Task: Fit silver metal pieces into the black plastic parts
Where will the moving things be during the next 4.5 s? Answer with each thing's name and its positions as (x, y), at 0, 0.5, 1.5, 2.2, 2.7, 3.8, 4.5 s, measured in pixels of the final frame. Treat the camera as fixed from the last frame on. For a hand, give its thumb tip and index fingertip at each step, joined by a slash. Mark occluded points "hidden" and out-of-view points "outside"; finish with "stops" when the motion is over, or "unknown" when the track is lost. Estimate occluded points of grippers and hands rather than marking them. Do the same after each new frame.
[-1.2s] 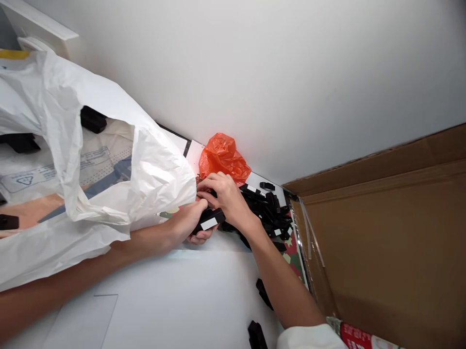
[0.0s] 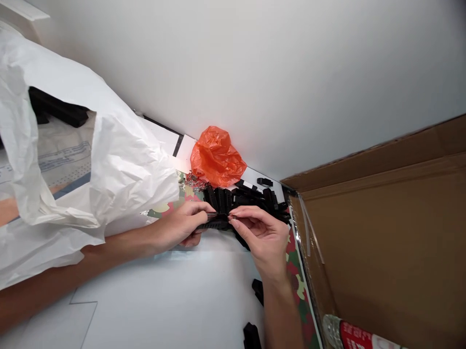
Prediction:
left hand: (215, 219)/(215, 221) (216, 225)/(214, 217) (210, 230)/(216, 224) (211, 231)/(217, 227) (209, 229)/(215, 215) (232, 224)/(215, 226) (210, 238)/(206, 227)
right hand: (232, 219)/(234, 216) (233, 222)/(230, 220) (229, 226)/(224, 216) (225, 227)/(220, 220) (229, 220)/(221, 219) (221, 225)/(219, 214) (220, 227)/(215, 225)

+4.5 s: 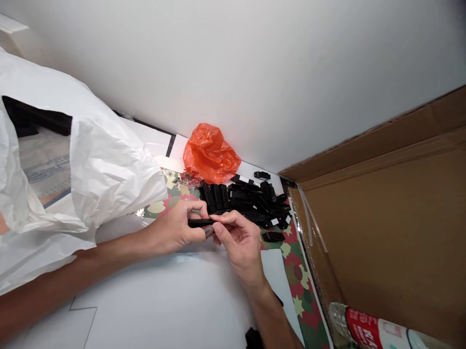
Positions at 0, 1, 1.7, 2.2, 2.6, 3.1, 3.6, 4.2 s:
left hand: (205, 236)/(200, 226) (202, 243)/(202, 238) (205, 245)/(198, 237) (209, 242)/(197, 234) (212, 243)/(198, 234) (208, 230)/(200, 229) (202, 240)/(196, 230) (206, 235)/(196, 228)
right hand: (214, 224)/(209, 223) (218, 225)/(218, 236) (216, 226)/(220, 238) (217, 227)/(219, 239) (219, 226)/(220, 237) (224, 219)/(220, 226) (220, 224)/(218, 236) (219, 223)/(218, 234)

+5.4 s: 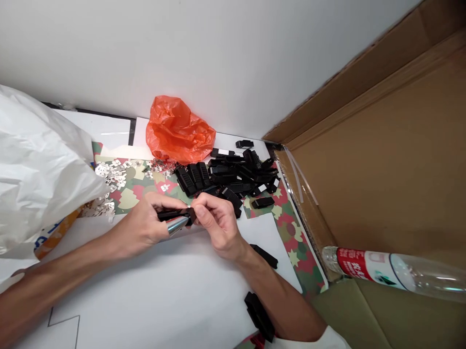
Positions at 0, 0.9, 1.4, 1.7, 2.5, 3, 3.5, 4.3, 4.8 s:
black plastic part with white label: (176, 214) (180, 208) (176, 214) (180, 213) (182, 214) (183, 212) (188, 215) (181, 214) (178, 213)
silver-tipped hand tool: (177, 224) (170, 218) (164, 228) (166, 225) (167, 231) (162, 230) (174, 234) (173, 233) (177, 228)
left hand: (193, 222)/(182, 232) (193, 216)/(171, 229) (199, 233)/(172, 234) (198, 223)/(171, 233) (203, 227)/(172, 234) (191, 217)/(175, 229) (209, 234)/(171, 239) (192, 231)/(187, 230) (185, 227)/(187, 229)
right hand: (196, 206)/(194, 225) (201, 202)/(198, 213) (198, 210)/(190, 218) (204, 203)/(201, 218) (210, 197)/(204, 209) (217, 199)/(206, 211) (210, 214)/(205, 226) (185, 223)/(204, 227) (191, 212)/(202, 223)

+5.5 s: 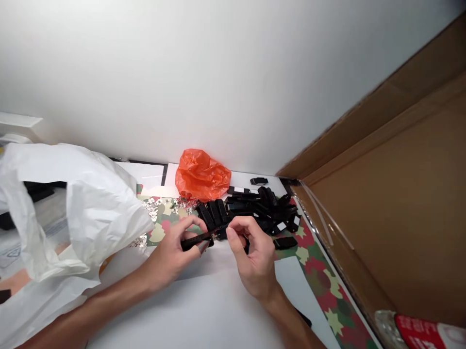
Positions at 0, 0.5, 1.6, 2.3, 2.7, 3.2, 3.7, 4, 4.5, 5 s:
black plastic part with white label: (197, 239) (203, 257) (198, 243) (198, 240) (197, 242) (199, 242) (201, 246) (200, 246) (199, 243) (197, 242)
left hand: (208, 242)/(205, 237) (196, 272)/(200, 268) (195, 246)/(204, 243) (195, 247)/(203, 239) (195, 249)/(202, 244) (198, 251)/(203, 245) (201, 254)/(211, 250) (201, 254)/(211, 251) (204, 246)/(203, 252) (209, 243)/(198, 257)
right hand: (230, 230)/(230, 236) (197, 225)/(189, 227) (214, 234)/(213, 235) (212, 236)/(215, 245) (210, 237)/(218, 250) (213, 238)/(220, 252) (210, 244)/(233, 253) (208, 243)/(218, 241) (208, 244)/(208, 235) (209, 247)/(207, 234)

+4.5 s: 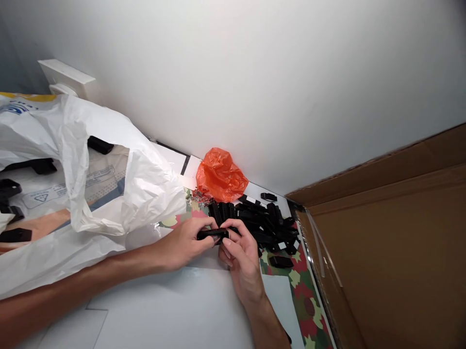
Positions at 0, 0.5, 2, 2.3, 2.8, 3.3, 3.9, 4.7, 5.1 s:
black plastic part with white label: (213, 234) (211, 232) (209, 230) (208, 230) (211, 236) (210, 242) (209, 233) (255, 206) (236, 199)
silver-tipped hand tool: hidden (218, 237) (220, 235) (220, 236) (219, 246) (217, 255) (217, 244) (213, 231) hidden
left hand: (218, 237)/(215, 243) (224, 236)/(210, 246) (229, 235)/(225, 252) (228, 236)/(225, 251) (220, 247)/(224, 260) (222, 262)/(202, 257) (209, 245)/(199, 242) (208, 239)/(218, 235) (208, 240)/(217, 241)
right hand: (224, 236)/(222, 229) (224, 239)/(220, 227) (227, 238)/(222, 224) (227, 239)/(222, 225) (236, 238)/(226, 233) (230, 249)/(231, 257) (230, 234)/(229, 248) (271, 213)/(268, 224) (258, 243)/(260, 256)

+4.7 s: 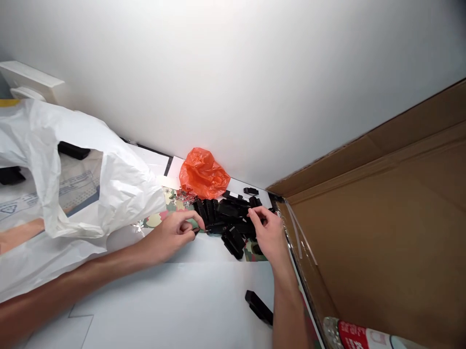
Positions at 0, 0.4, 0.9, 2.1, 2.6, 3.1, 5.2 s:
black plastic part with white label: (237, 203) (220, 198) stops
black plastic part: (259, 307) (259, 307) (263, 311) (189, 208) (180, 218) (180, 233) hidden
black plastic part: outside outside outside outside outside (247, 342) outside
silver-tipped hand tool: (197, 230) hidden hidden (190, 212) hidden hidden hidden
left hand: (192, 238)/(201, 233) (192, 238)/(202, 239) (197, 238)/(205, 238) (195, 208)/(191, 212) (199, 218)/(190, 220) (196, 237)/(194, 235) unknown
right hand: (249, 207)/(248, 218) (238, 236)/(241, 248) (269, 322)/(265, 311) (216, 221)/(214, 217) outside (241, 310)/(242, 319) (74, 347)/outside

